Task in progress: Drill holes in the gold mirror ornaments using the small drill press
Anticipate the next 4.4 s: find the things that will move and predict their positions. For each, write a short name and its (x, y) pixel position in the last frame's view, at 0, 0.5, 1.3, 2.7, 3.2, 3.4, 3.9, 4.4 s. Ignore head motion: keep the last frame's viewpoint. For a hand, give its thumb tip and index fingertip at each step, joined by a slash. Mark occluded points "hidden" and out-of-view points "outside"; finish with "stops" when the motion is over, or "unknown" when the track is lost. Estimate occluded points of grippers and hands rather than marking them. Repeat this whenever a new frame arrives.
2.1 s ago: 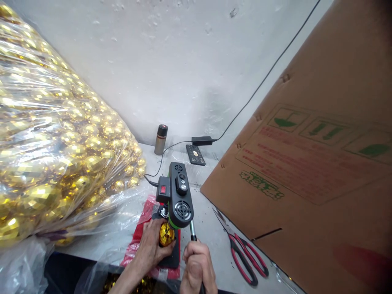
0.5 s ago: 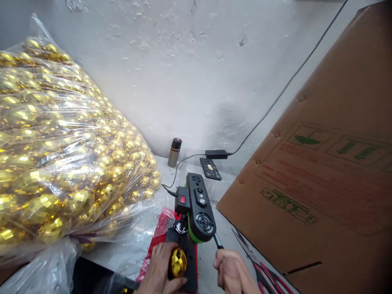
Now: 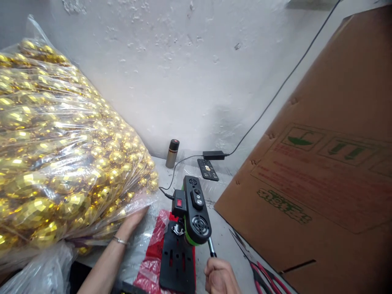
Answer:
gold mirror ball ornament: hidden (153, 225) (175, 248) (180, 255) stops

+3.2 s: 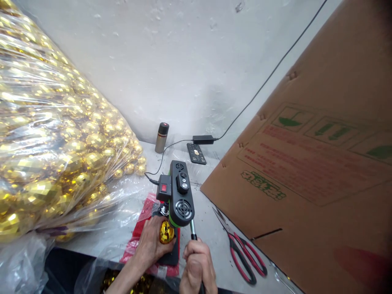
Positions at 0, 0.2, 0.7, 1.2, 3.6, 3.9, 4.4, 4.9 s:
gold mirror ball ornament: hidden hidden hidden hidden (137, 206) (148, 220) (162, 232) (165, 230)
left hand: (169, 237)/(167, 227) (169, 236)/(167, 227) (170, 237)/(167, 226) (171, 237)/(167, 224) (138, 201)/(139, 202) (150, 217)/(144, 211) (164, 241)/(161, 222) (170, 239)/(169, 223)
right hand: (198, 256)/(182, 270) (197, 256)/(181, 270) (197, 256)/(182, 268) (195, 258)/(180, 265) (198, 243)/(185, 258) (197, 245)/(187, 258) (195, 247)/(186, 260) (198, 250)/(185, 269)

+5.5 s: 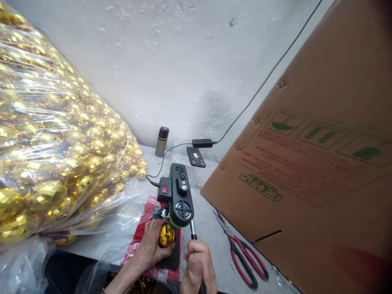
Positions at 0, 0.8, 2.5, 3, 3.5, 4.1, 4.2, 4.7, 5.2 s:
gold mirror ball ornament: hidden hidden hidden hidden (138, 205) (162, 231) (164, 233) (167, 236) (167, 237)
left hand: (170, 244)/(169, 229) (170, 245)/(170, 227) (110, 214)/(118, 207) (132, 189)/(129, 183) (142, 204)/(140, 199) (164, 238)/(163, 220) (164, 241)/(165, 222) (170, 243)/(169, 227) (169, 244)/(168, 230)

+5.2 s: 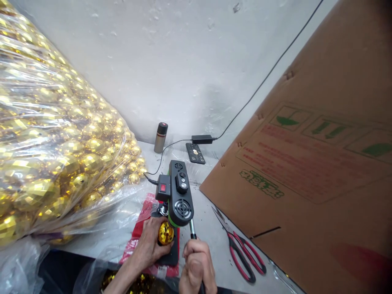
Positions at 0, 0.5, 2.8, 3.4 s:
gold mirror ball ornament: hidden hidden (138, 209) (143, 229)
drill press lever with black grip: (196, 250) (195, 251) hidden (201, 257)
left hand: (168, 241)/(167, 227) (169, 241)/(167, 226) (143, 203)/(143, 198) (139, 220)/(144, 220)

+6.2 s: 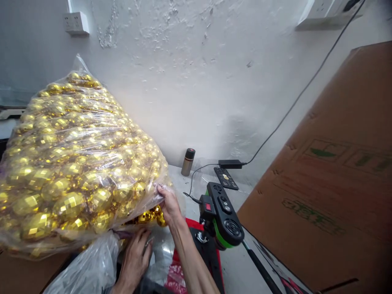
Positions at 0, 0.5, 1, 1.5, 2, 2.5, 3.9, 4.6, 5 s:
gold mirror ball ornament: hidden hidden (175, 264) (197, 288) outside (188, 255) (204, 265) stops
drill press lever with black grip: (258, 265) (258, 265) (258, 265) (258, 265) (258, 265) (258, 265) (253, 283) (250, 282) (249, 283)

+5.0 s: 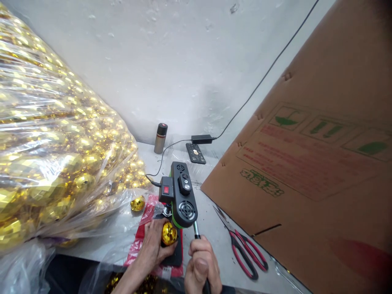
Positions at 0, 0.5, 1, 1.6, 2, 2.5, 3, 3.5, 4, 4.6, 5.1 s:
gold mirror ball ornament: (170, 234) (170, 234) (165, 244) hidden hidden hidden hidden hidden hidden hidden hidden
gold mirror ball ornament: (138, 203) (138, 203) (138, 203) (144, 204) (159, 229) (165, 227) (169, 230) (169, 234) stops
drill press lever with black grip: (200, 251) (195, 252) (210, 247) (208, 249) (211, 247) (211, 249) (212, 247) (209, 251) (201, 251) stops
left hand: (171, 242)/(170, 226) (171, 241)/(170, 223) (168, 257)/(164, 230) (149, 206)/(144, 201) (160, 229)/(155, 219) (167, 233)/(162, 217) (172, 239)/(169, 219) (171, 243)/(169, 222) stops
right hand: (201, 257)/(187, 267) (196, 258)/(183, 264) (208, 234)/(198, 257) (206, 237)/(196, 259) (208, 230)/(200, 256) (206, 233)/(200, 258) (208, 229)/(203, 257) (206, 237)/(197, 260) (201, 253)/(189, 268) (202, 254)/(189, 268) (204, 258)/(189, 267)

